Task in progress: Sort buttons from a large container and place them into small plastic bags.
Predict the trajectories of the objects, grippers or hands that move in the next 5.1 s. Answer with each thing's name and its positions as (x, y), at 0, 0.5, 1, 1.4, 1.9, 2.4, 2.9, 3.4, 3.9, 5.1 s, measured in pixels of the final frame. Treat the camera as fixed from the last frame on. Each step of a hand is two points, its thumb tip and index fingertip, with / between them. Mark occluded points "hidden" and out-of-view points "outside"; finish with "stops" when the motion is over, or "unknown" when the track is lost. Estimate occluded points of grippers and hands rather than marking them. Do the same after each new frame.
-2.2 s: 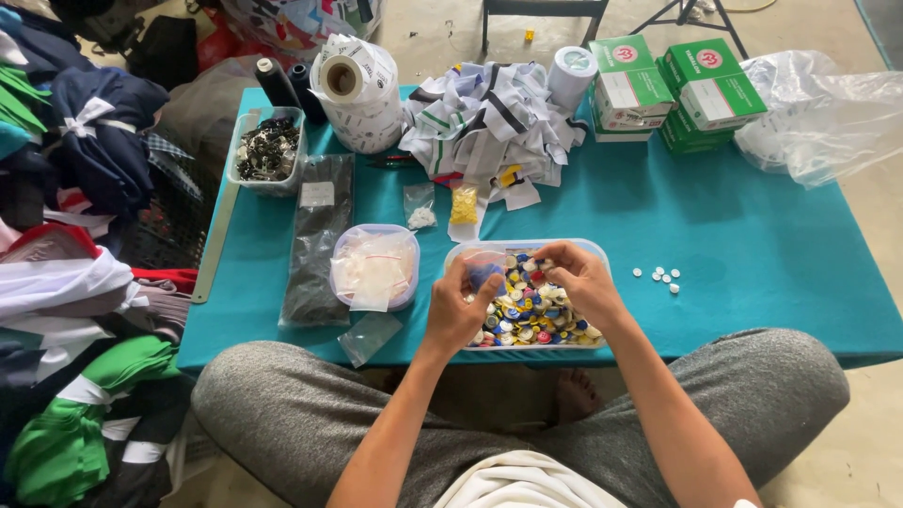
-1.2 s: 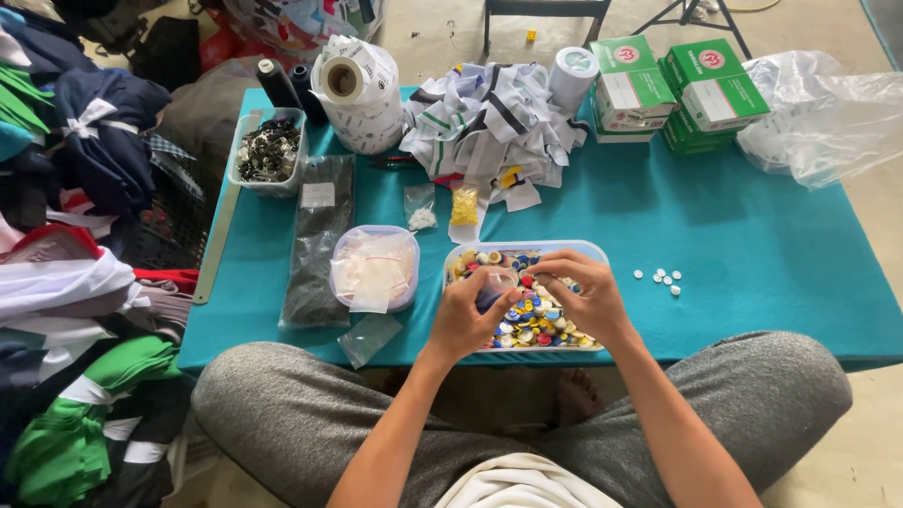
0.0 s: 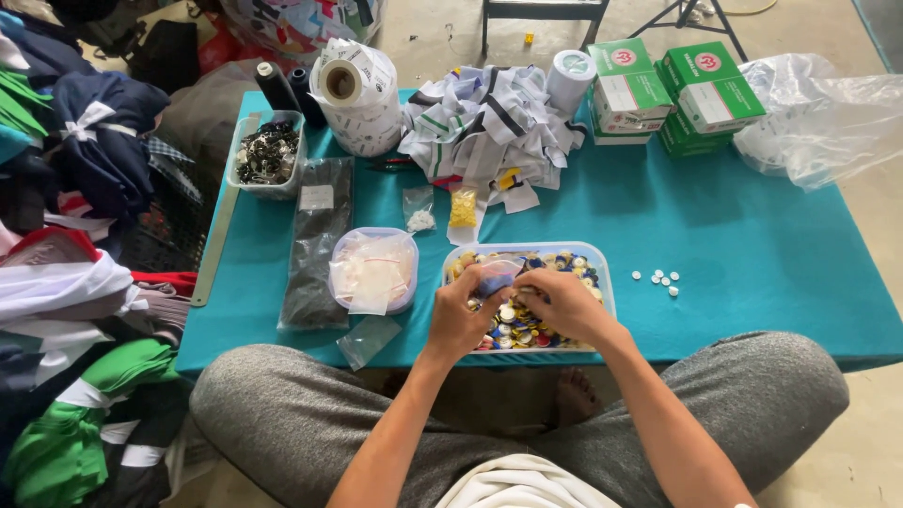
small clear zip bag of blue buttons: (497, 277) (490, 287) (488, 282) (499, 294) (504, 297) (510, 290) (504, 280) (494, 278) stops
left hand: (516, 288)/(498, 279) (510, 291)/(503, 276) (513, 286)/(501, 273) (523, 306)/(507, 285) (528, 309)/(516, 291) (517, 308)/(507, 295) (517, 304)/(503, 279) (511, 296)/(502, 274) (503, 281)/(496, 268) (516, 289)/(495, 278)
right hand: (521, 296)/(513, 288) (545, 270)/(535, 253) (540, 269)/(530, 258) (535, 279)/(525, 271) (513, 308)/(506, 290) (532, 285)/(523, 278) (538, 287)/(525, 270) (520, 304)/(504, 291) (534, 289)/(526, 263) (530, 278)/(525, 267)

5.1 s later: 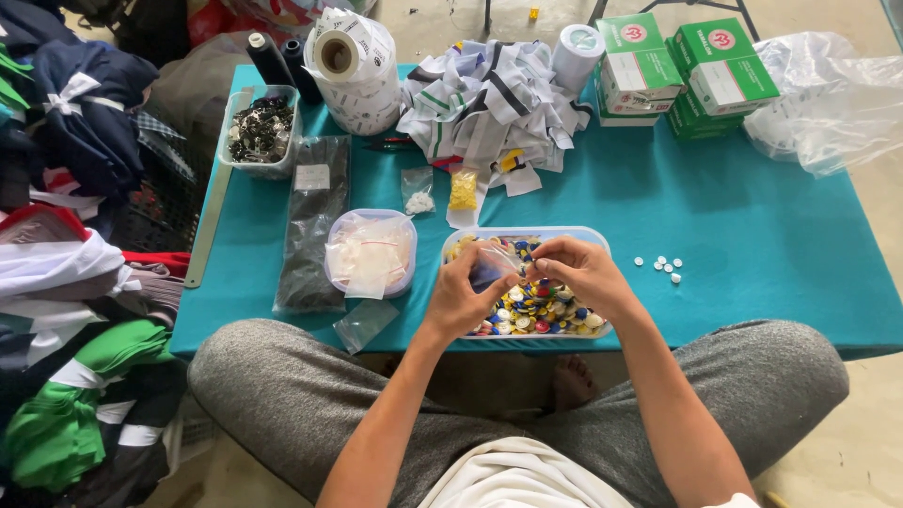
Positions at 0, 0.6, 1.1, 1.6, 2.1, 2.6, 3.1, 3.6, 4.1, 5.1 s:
small clear zip bag of blue buttons: (492, 264) (494, 274) (506, 286) (512, 276) (516, 273) (519, 276) (512, 269) (494, 260) (488, 269) (490, 272)
left hand: (520, 275)/(499, 264) (521, 275)/(515, 272) (532, 300)/(525, 279) (521, 292)/(520, 277) (528, 292)/(518, 279) (529, 297)/(511, 283) (524, 284)/(513, 273) (515, 276)/(497, 268) (525, 272)/(491, 268) (527, 275)/(493, 263)
right hand: (534, 264)/(529, 252) (538, 265)/(529, 260) (526, 283)/(520, 276) (528, 276)/(527, 270) (535, 266)/(534, 264) (544, 264)/(539, 245) (523, 294)/(522, 272) (529, 275)/(520, 265) (550, 259)/(533, 244) (547, 263)/(532, 248)

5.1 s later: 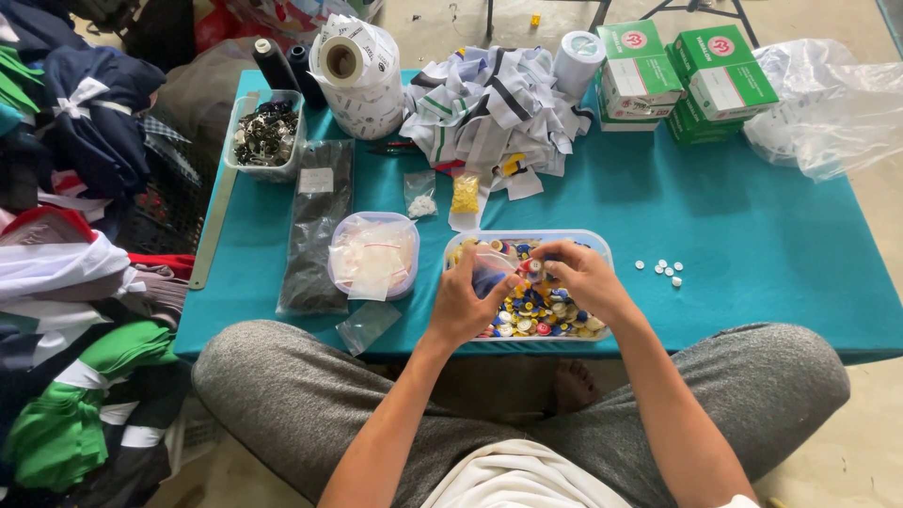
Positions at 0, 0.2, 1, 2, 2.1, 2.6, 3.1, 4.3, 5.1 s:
small clear zip bag of blue buttons: (491, 274) (491, 275) (509, 286) (504, 268) (501, 266) (502, 269) (496, 266) (493, 273) (490, 271)
left hand: (528, 277)/(494, 265) (529, 280)/(501, 269) (534, 298)/(518, 277) (524, 283)/(510, 260) (523, 281)/(510, 261) (521, 288)/(507, 258) (518, 274)/(505, 250) (516, 271)/(511, 278) (512, 269)/(500, 281)
right hand: (547, 265)/(533, 251) (544, 274)/(527, 267) (533, 275)/(537, 258) (532, 293)/(523, 280) (535, 290)/(526, 283) (548, 266)/(538, 244) (547, 263)/(539, 252) (551, 249)/(540, 243) (552, 266)/(534, 257)

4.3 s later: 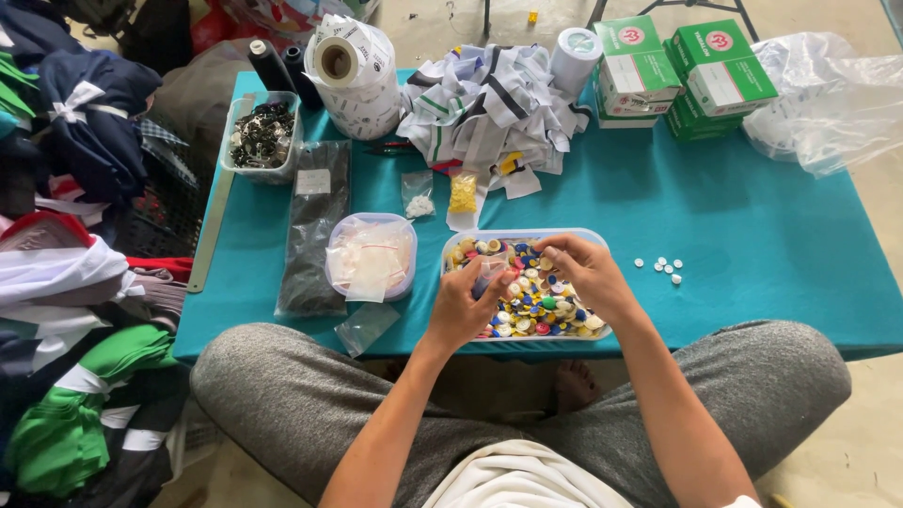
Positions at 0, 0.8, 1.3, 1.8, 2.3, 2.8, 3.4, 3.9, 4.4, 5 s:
small clear zip bag of blue buttons: (490, 275) (487, 273) (488, 273) (489, 272) (491, 275) (497, 279) (506, 290) (511, 283) (516, 280) (518, 278)
left hand: (512, 273)/(508, 280) (508, 271)/(496, 283) (510, 270)/(499, 282) (510, 271)/(501, 283) (516, 274)/(503, 283) (524, 287)/(508, 282) (532, 300)/(519, 282) (528, 300)/(524, 275) (529, 302)/(522, 258) (525, 304)/(523, 269)
right hand: (548, 251)/(537, 244) (550, 267)/(531, 258) (540, 264)/(525, 256) (545, 269)/(526, 258) (550, 261)/(538, 247) (541, 263)/(532, 244) (524, 284)/(518, 276) (530, 286)/(525, 276) (534, 279)/(527, 269) (537, 274)/(537, 267)

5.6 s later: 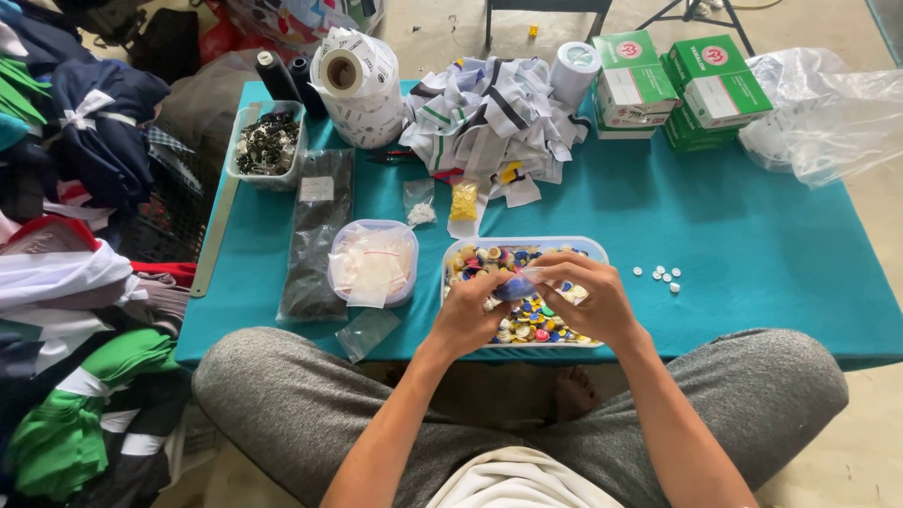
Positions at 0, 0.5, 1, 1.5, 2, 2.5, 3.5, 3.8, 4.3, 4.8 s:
small clear zip bag of blue buttons: (516, 285) (514, 288) (512, 285) (512, 283) (505, 287) (502, 300) (493, 305) (498, 297) (501, 300) (505, 297)
left hand: (517, 304)/(521, 281) (508, 300)/(521, 282) (522, 302)/(512, 296) (519, 298)/(509, 291) (522, 299)/(512, 291) (521, 310)/(514, 306) (521, 305)/(507, 300) (523, 304)/(508, 295) (524, 304)/(507, 296) (527, 300)/(511, 289)
right hand: (537, 286)/(530, 281) (530, 297)/(521, 291) (526, 300)/(511, 283) (530, 291)/(516, 278) (518, 297)/(512, 282) (521, 301)/(511, 292) (516, 312)/(507, 302) (524, 295)/(507, 291) (533, 296)/(512, 288) (548, 288)/(530, 284)

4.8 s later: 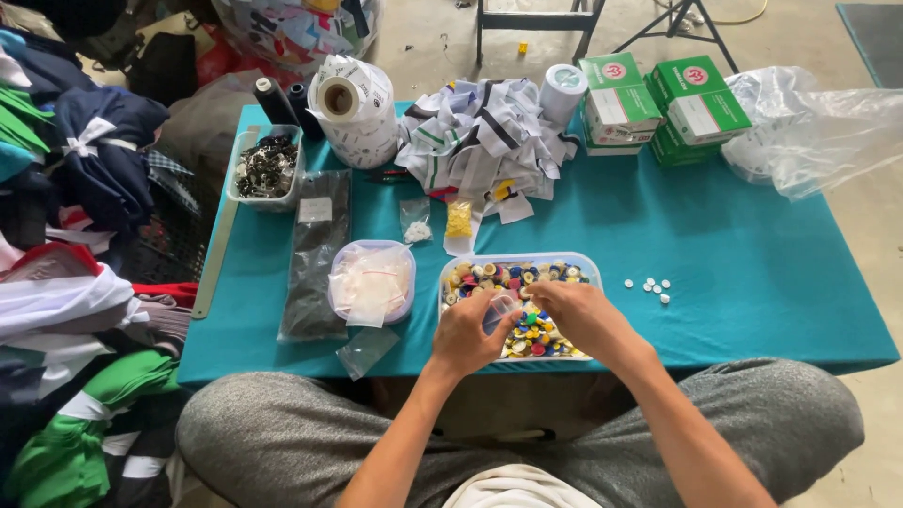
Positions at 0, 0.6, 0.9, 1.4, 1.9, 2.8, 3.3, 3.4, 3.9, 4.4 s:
right hand: (543, 302)/(524, 299) (540, 292)/(525, 288) (539, 287)/(528, 275) (546, 284)/(528, 267) (516, 294)/(506, 276) (535, 281)/(523, 269) (535, 285)/(523, 270) (533, 286)/(522, 270) (529, 300)/(508, 284) (535, 290)/(512, 279)

